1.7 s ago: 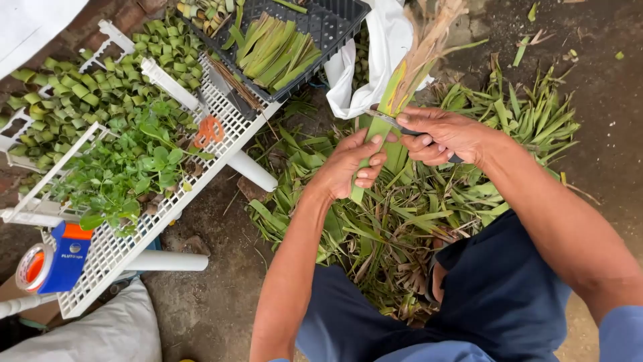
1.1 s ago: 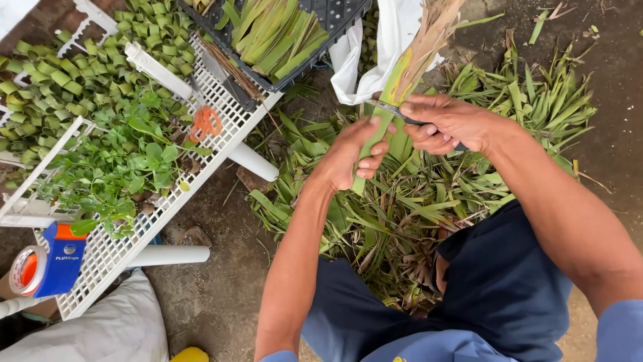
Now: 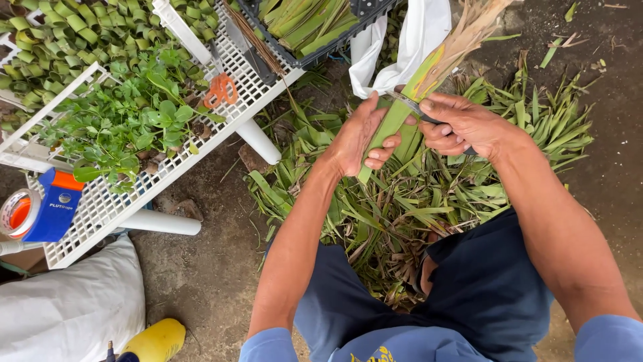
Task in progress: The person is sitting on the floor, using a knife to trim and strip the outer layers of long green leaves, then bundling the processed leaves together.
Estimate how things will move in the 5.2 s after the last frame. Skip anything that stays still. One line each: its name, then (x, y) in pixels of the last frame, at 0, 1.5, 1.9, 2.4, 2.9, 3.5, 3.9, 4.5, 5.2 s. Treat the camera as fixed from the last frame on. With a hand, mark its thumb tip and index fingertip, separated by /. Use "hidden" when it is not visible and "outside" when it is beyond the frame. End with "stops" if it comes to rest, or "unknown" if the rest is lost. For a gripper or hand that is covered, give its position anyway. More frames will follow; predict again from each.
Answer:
black-handled knife: (424, 115) hidden (412, 145) (411, 162) (418, 188) (421, 231) (493, 170) (415, 191) (468, 197)
leaf bundle with dried tips: (420, 82) (377, 169) (374, 190) (379, 211) (360, 240) (343, 283) (380, 265) (408, 230) (444, 227)
short green leaf strips: hidden hidden hidden hidden hidden hidden hidden (374, 178) (379, 215)
left hand: (375, 91)/(410, 117) (408, 137)/(404, 138) (414, 163)/(406, 160) (421, 189)/(406, 179) (394, 226)/(395, 220) (389, 270)/(373, 269) (406, 239)/(399, 201) (401, 189)/(392, 182) (325, 177)/(405, 185)
right hand: (428, 109)/(405, 99) (412, 131)/(388, 103) (427, 154)/(417, 164) (426, 168)/(409, 168) (433, 196)/(413, 192) (433, 240)/(418, 236) (492, 179)/(484, 184) (412, 205)/(392, 218) (434, 219)/(430, 218)

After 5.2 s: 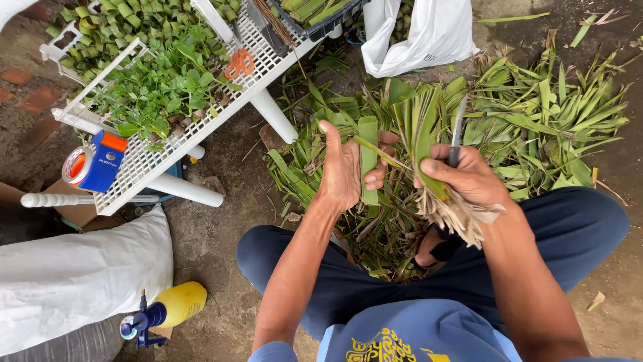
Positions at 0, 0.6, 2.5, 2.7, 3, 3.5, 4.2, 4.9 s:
black-handled knife: (455, 146) (524, 155) (524, 154) (507, 158) (484, 129) (462, 114) (438, 140) (433, 151)
leaf bundle with dried tips: (432, 176) (495, 179) (494, 171) (480, 170) (453, 151) (434, 141) (406, 164) (367, 143)
short green leaf strips: (369, 161) (323, 55) hidden hidden hidden hidden hidden hidden
left hand: (319, 123)/(395, 135) (330, 78)/(334, 73) unknown
right hand: (422, 168)/(419, 169) (490, 171)/(496, 171) (480, 154)/(485, 158) (478, 154)/(480, 160) (450, 145)/(455, 149) (430, 131)/(436, 126) (407, 157)/(410, 165) (418, 156)/(423, 169)

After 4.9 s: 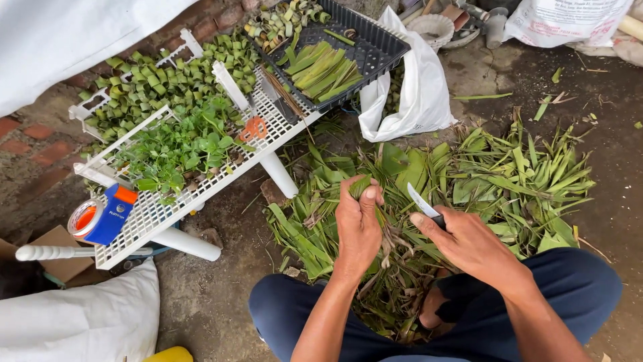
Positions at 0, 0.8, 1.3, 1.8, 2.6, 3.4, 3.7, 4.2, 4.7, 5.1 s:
black-handled knife: (432, 213) (416, 213) (431, 218) (441, 209) (462, 212) (435, 220) (444, 218) (421, 204) (417, 202) (482, 211)
leaf bundle with dried tips: (374, 206) (377, 209) (383, 209) (366, 209) (389, 180) (371, 178) (362, 170) (366, 174) (352, 177) (350, 177)
dry brown leaf strip: hidden hidden hidden hidden hidden hidden hidden hidden (386, 177) (445, 177)
left hand: (366, 191)/(376, 186) (360, 221)/(380, 192) (361, 216)/(386, 192) (386, 200)/(399, 200) (371, 217)/(357, 191) (378, 184)/(393, 164) (376, 178)/(389, 164) (378, 180)/(393, 172) (368, 172)/(382, 165) (352, 171)/(371, 165)
right hand: (420, 218)/(423, 230) (423, 234)/(415, 234) (430, 236)/(430, 235) (433, 213)/(419, 230) (431, 219)/(427, 217) (407, 226)/(405, 228) (410, 220)/(419, 207) (395, 210)/(408, 205) (398, 205)/(410, 216) (441, 209)/(443, 212)

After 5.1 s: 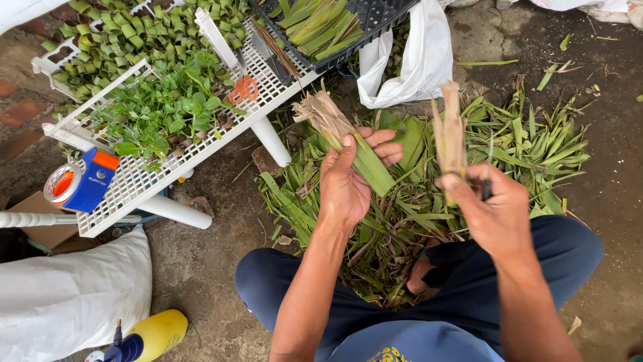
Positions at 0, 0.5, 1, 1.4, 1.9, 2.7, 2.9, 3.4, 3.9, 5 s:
black-handled knife: (487, 183) (444, 180) (455, 179) (459, 179) (459, 178) (457, 179) (456, 180) (476, 179) (507, 182) (424, 188)
leaf bundle with dried tips: (349, 144) (376, 142) (371, 143) (378, 145) (378, 144) (388, 138) (391, 138) (399, 140) (363, 135) (363, 153)
green leaf strip with brown tip: hidden hidden (402, 145) (411, 148) (434, 151) (443, 149) (434, 148) (469, 137) hidden hidden
left hand: (352, 138)/(372, 132) (386, 142)/(406, 136) (383, 139)/(402, 132) (388, 141)/(408, 136) (389, 146)/(407, 144) (415, 157)/(403, 171) (417, 158)/(404, 170) (418, 168)/(410, 178) (383, 149)/(380, 147) (351, 142)/(383, 146)
right hand: (444, 180)/(445, 183) (406, 196)/(416, 184) (428, 178)/(421, 184) (428, 181)/(429, 185) (433, 179)/(424, 196) (432, 181)/(428, 197) (424, 191)/(422, 193) (440, 178)/(435, 174) (470, 179)/(471, 179) (394, 197)/(399, 198)

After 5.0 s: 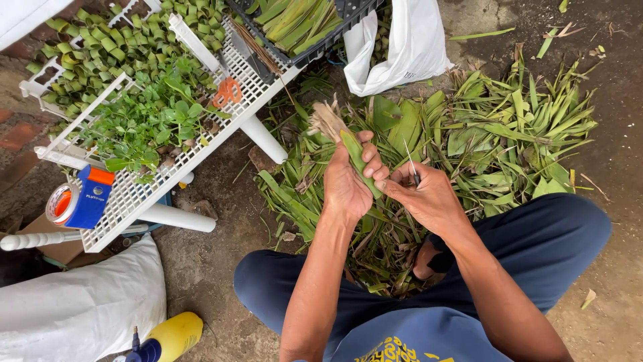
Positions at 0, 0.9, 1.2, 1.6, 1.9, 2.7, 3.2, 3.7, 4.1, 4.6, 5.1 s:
black-handled knife: (415, 175) (413, 188) (417, 178) (401, 167) (418, 169) (425, 184) (429, 194) (405, 171) (446, 183) (444, 191) (417, 197)
leaf bundle with dried tips: (349, 146) (350, 131) (354, 136) (349, 134) (350, 133) (347, 140) (347, 139) (349, 139) (350, 144) (370, 142) (357, 151)
left hand: (336, 136)/(368, 137) (360, 138)/(355, 95) (363, 143)/(360, 97) (360, 143)/(357, 98) (361, 144)/(359, 101) (361, 148)/(358, 104) (368, 151)/(362, 110) (364, 150)/(363, 110) (380, 161)/(373, 117) (391, 161)/(387, 133) (368, 164)/(376, 150)
right hand: (384, 187)/(391, 187) (433, 190)/(397, 191) (409, 182)/(387, 187) (404, 172)/(387, 189) (408, 178)/(390, 190) (414, 188)/(398, 167) (385, 179)/(405, 164) (411, 187)/(397, 176) (417, 181)/(407, 180) (409, 187)/(410, 189) (397, 199)/(394, 188)

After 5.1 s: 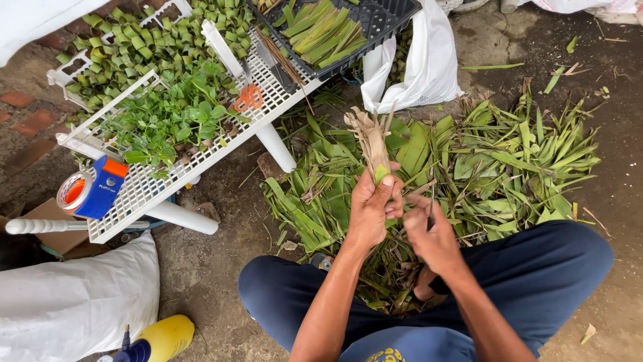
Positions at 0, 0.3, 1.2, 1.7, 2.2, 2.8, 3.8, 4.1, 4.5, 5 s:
black-handled knife: (431, 213) (454, 217) (429, 209) (434, 202) (438, 203) (438, 205) (436, 202) stops
leaf bundle with dried tips: (378, 163) (383, 171) (403, 195) (407, 193) (410, 193) (410, 192) (408, 193) stops
left hand: (388, 176)/(397, 164) (387, 181)/(401, 178) (401, 202)/(412, 200) (406, 194)/(418, 193) (410, 186)/(419, 196) (410, 188)/(413, 191) (405, 179)/(416, 198) (406, 181)/(412, 197) (407, 183)/(410, 195) (386, 169)/(419, 201)
right hand: (412, 213)/(409, 203) (450, 201)/(419, 182) (431, 204)/(413, 188) (436, 198)/(421, 187) (441, 199)/(422, 192) (440, 201)/(421, 195) (438, 198)/(415, 190) (437, 199)/(416, 198) (436, 200)/(411, 190) (431, 199)/(415, 189)

